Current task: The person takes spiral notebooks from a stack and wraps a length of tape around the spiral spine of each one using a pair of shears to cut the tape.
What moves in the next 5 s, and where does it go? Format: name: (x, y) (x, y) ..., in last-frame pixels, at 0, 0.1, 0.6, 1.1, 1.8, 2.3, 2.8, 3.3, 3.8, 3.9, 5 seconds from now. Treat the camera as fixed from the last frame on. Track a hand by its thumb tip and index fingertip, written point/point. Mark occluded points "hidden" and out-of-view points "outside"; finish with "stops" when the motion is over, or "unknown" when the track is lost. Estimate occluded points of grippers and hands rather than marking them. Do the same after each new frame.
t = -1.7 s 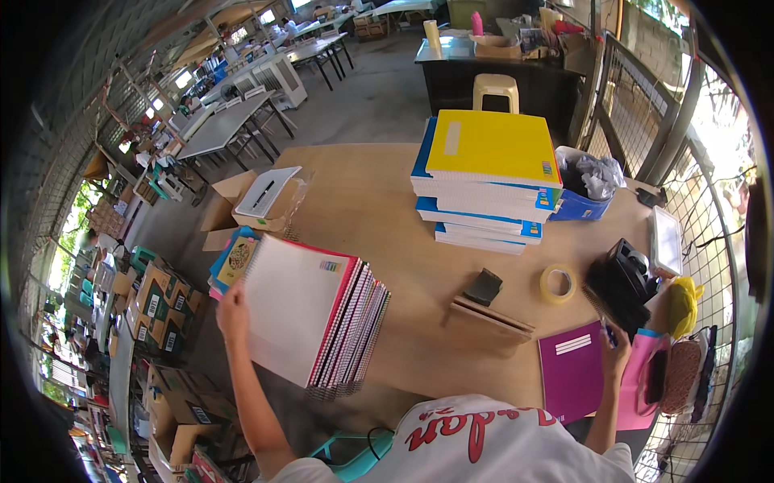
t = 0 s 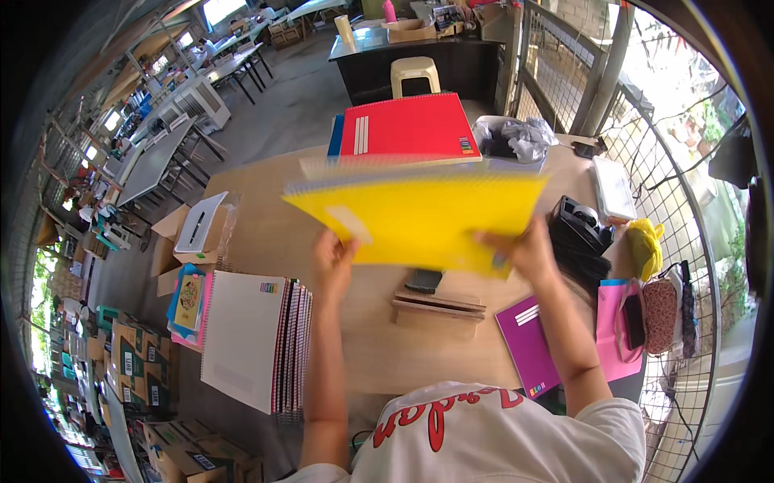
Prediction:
yellow notebook: (417, 220) (394, 260) (417, 293) (418, 304) (429, 297) (428, 298) stops
dark curved rubber pad: (423, 281) (423, 281) (423, 281) (423, 281) (423, 281) (423, 281) (423, 281) (423, 281) (423, 281) (426, 274) (513, 296)
black spiral coil: hidden hidden hidden hidden (531, 291) (525, 302) (524, 308) (519, 307) (520, 320) (521, 320) (501, 321)
left hand: (356, 237)/(342, 214) (359, 273)/(348, 252) (381, 301)/(375, 282) (475, 317)/(490, 298) (498, 308)/(494, 295) (490, 309)/(492, 302) (491, 307)/(492, 302) (493, 311)/(492, 304) (502, 330)/(495, 325) (501, 329)/(495, 324) (481, 323)/(476, 294)
right hand: (476, 231)/(477, 216) (439, 275)/(440, 265) (456, 309)/(459, 294) (477, 320)/(474, 298) (528, 293)/(520, 284) (511, 305)/(506, 296) (509, 314)/(508, 303) (500, 319)/(506, 307) (434, 287)/(434, 257) (424, 289)/(425, 259) (516, 305)/(494, 303)

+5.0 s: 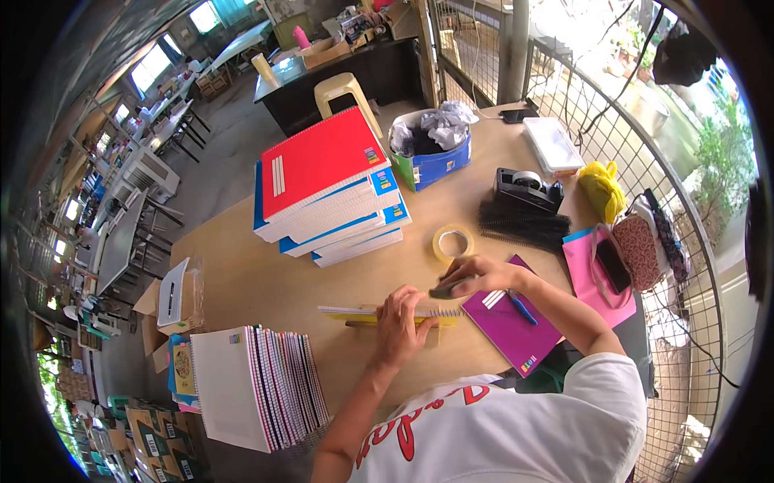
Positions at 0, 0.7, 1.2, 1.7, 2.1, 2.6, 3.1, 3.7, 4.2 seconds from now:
yellow notebook: (377, 315) (384, 319) (395, 318) (397, 321) (399, 322) (402, 324) (400, 318) (406, 317) (408, 313)
blue-handled cutting pliers: (521, 307) (521, 307) (521, 307) (521, 307) (521, 307) (521, 307) (521, 307) (513, 304) (302, 298)
dark curved rubber pad: (446, 289) (426, 308) (401, 294) (387, 306) (372, 305) (365, 295) (350, 295) (364, 292) (364, 292)
black spiral coil: (457, 313) (435, 324) (424, 313) (427, 320) (417, 318) (401, 324) (408, 313) (411, 312) (411, 306)
left hand: (438, 319)/(422, 295) (396, 318)/(357, 306) (392, 319)/(354, 313) (388, 317)/(354, 309) (387, 319)/(344, 299) (341, 311)/(330, 306) (343, 312)/(318, 299) (346, 310)/(337, 305) (347, 308)/(333, 292)
right hand: (463, 294)/(445, 297) (435, 316)/(422, 305) (416, 301)/(402, 301) (395, 309)/(382, 300) (379, 304)/(374, 301) (368, 305)/(360, 299) (350, 298)/(347, 297) (521, 312)/(530, 287) (364, 290)/(344, 268)

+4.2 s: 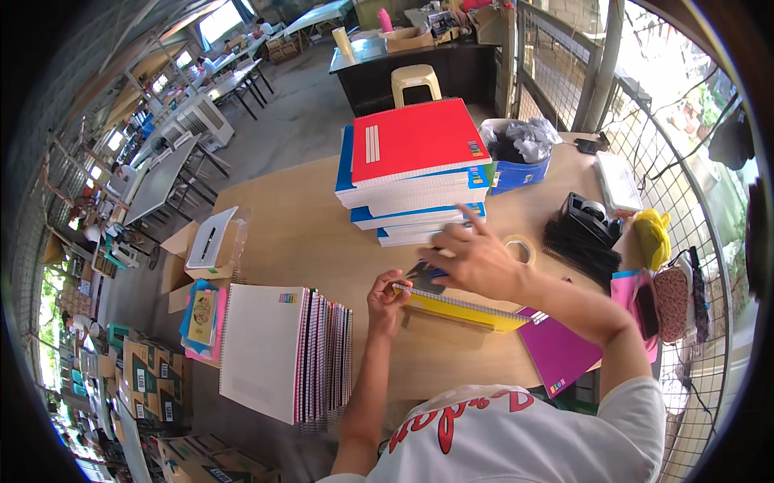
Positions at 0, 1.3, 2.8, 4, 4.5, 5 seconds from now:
yellow notebook: (464, 310) (343, 277) (264, 347) stops
red notebook: (417, 140) (417, 140) (413, 141) (445, 90) (394, 280) (427, 298)
blue-handled cutting pliers: (426, 268) (426, 192) (550, 275) (564, 138) (480, 297) (508, 321)
black spiral coil: (466, 304) (449, 239) (299, 354) stops
left hand: (409, 293)/(398, 274) (303, 341)/(278, 320) (367, 161)/(348, 152) (365, 119)/(348, 103) (363, 285)/(356, 268) (394, 304)/(387, 282)
right hand: (443, 277)/(431, 251) (417, 188)/(428, 138) (538, 282)/(548, 265) (517, 151)/(531, 128) (437, 294)/(448, 280) (475, 318)/(485, 301)

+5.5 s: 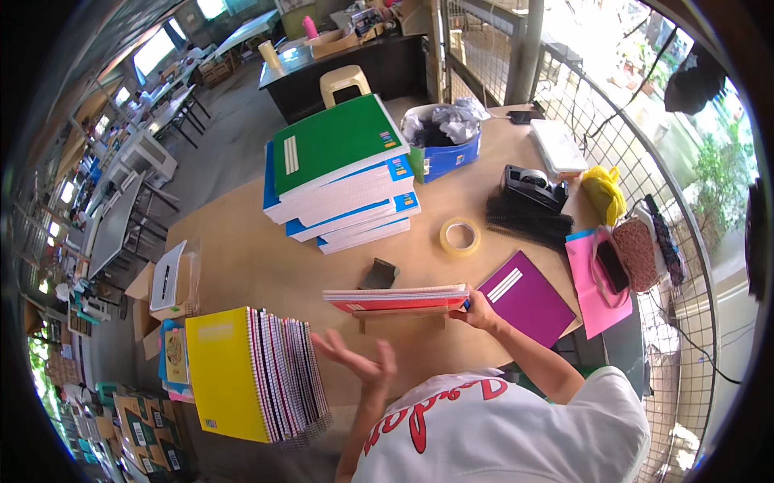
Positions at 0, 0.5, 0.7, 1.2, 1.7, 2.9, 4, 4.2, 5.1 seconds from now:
red notebook: (397, 299) (383, 307) (384, 308) (382, 306) (380, 308) (382, 312) (398, 310) stops
blue-handled cutting pliers: (466, 303) (511, 297) stops
dark curved rubber pad: (380, 275) (380, 275) (380, 275) (380, 275) (380, 275) (466, 278) (447, 276) (436, 282) (399, 289)
black spiral coil: hidden hidden (515, 233) (483, 276) (474, 291) (463, 302) (439, 307) (431, 302) (415, 311)
left hand: (388, 337)/(354, 323) (462, 295)/(442, 292) (459, 289)/(444, 287) (447, 298)/(445, 293) (446, 298)/(444, 292) (443, 308)/(435, 305) (418, 311)/(377, 294) (397, 314)/(353, 306) (391, 309)/(352, 300)
right hand: (442, 318)/(445, 293) (497, 247)/(501, 238) (497, 232)/(498, 226) (474, 281)/(466, 275) (468, 297)/(461, 291) (470, 268)/(452, 273) (456, 291)/(436, 284) (448, 290)/(424, 289) (410, 283)/(391, 282)

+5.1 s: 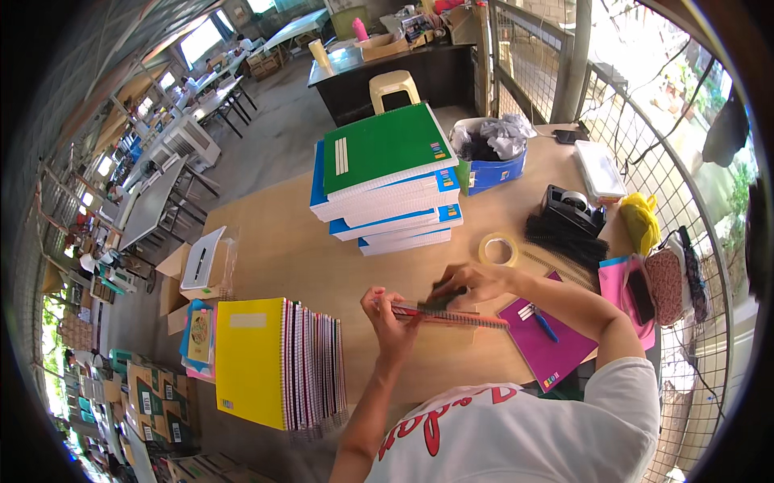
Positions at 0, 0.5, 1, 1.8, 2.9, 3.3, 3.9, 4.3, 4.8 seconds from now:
red notebook: (445, 316) (445, 314) (448, 323) (440, 316) (449, 310) (452, 314) (233, 353) (261, 359) (250, 358)
blue-handled cutting pliers: (543, 322) (543, 322) (543, 322) (544, 299) (377, 294) (487, 228) (552, 312) stops
dark curved rubber pad: (445, 295) (425, 285) (405, 298) (414, 282) stops
slotted wooden stand: (445, 333) (445, 333) (445, 333) (445, 333) (445, 333) (445, 333) (445, 333) (445, 333) (434, 309)
black spiral coil: (456, 318) (451, 311) (444, 329) (442, 313) (447, 303) (450, 309) (209, 278) (252, 295) hidden
left hand: (434, 313)/(398, 298) (433, 312)/(389, 289) (384, 303)/(371, 293) (390, 307)/(381, 299) (395, 300)/(371, 275) (405, 296)/(394, 276) (177, 357)/(177, 346) (214, 359)/(210, 347) (309, 233)/(298, 217)
right hand: (457, 290)/(439, 286) (436, 299)/(422, 290) (420, 297)/(405, 290) (525, 310)/(532, 288) (396, 292)/(397, 288) (491, 247)/(494, 229) (536, 286)/(540, 264) (497, 263)/(495, 243) (469, 314)/(464, 295)

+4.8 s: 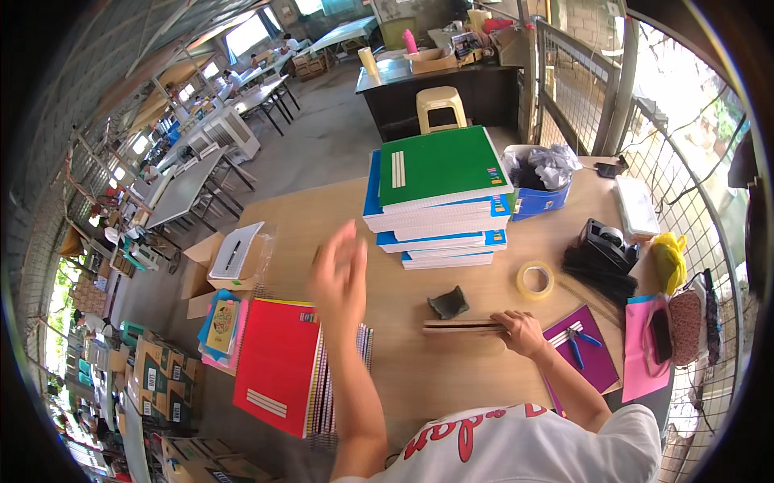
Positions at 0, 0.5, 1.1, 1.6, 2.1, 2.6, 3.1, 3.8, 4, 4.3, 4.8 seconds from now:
green notebook: (440, 167) (442, 166) (435, 165) (439, 164) (456, 148) (416, 300) (407, 316) (459, 334) (460, 332) (463, 329) (464, 326)
black spiral coil: (591, 299) (591, 299) (591, 299) (591, 299) (591, 299) (591, 299) (591, 299) (591, 299) (591, 299) (594, 299) (561, 317)
left hand: (360, 248)/(348, 231) (394, 187)/(370, 168) (485, 194)/(490, 177) (485, 194)/(489, 179) (468, 182)/(467, 158) (383, 313)/(375, 299) (375, 324)/(366, 313) (482, 342)/(477, 318) (507, 340)/(510, 322) (524, 328)/(513, 322) (514, 332)/(514, 326)
right hand: (497, 339)/(494, 319) (491, 155)/(504, 178) (511, 149)/(512, 167) (513, 153)/(514, 168) (466, 133)/(464, 132) (464, 301)/(465, 292) (451, 317)/(449, 305) (492, 351)/(490, 332) (552, 302)/(558, 287) (565, 296)/(568, 285) (540, 321)/(534, 311)

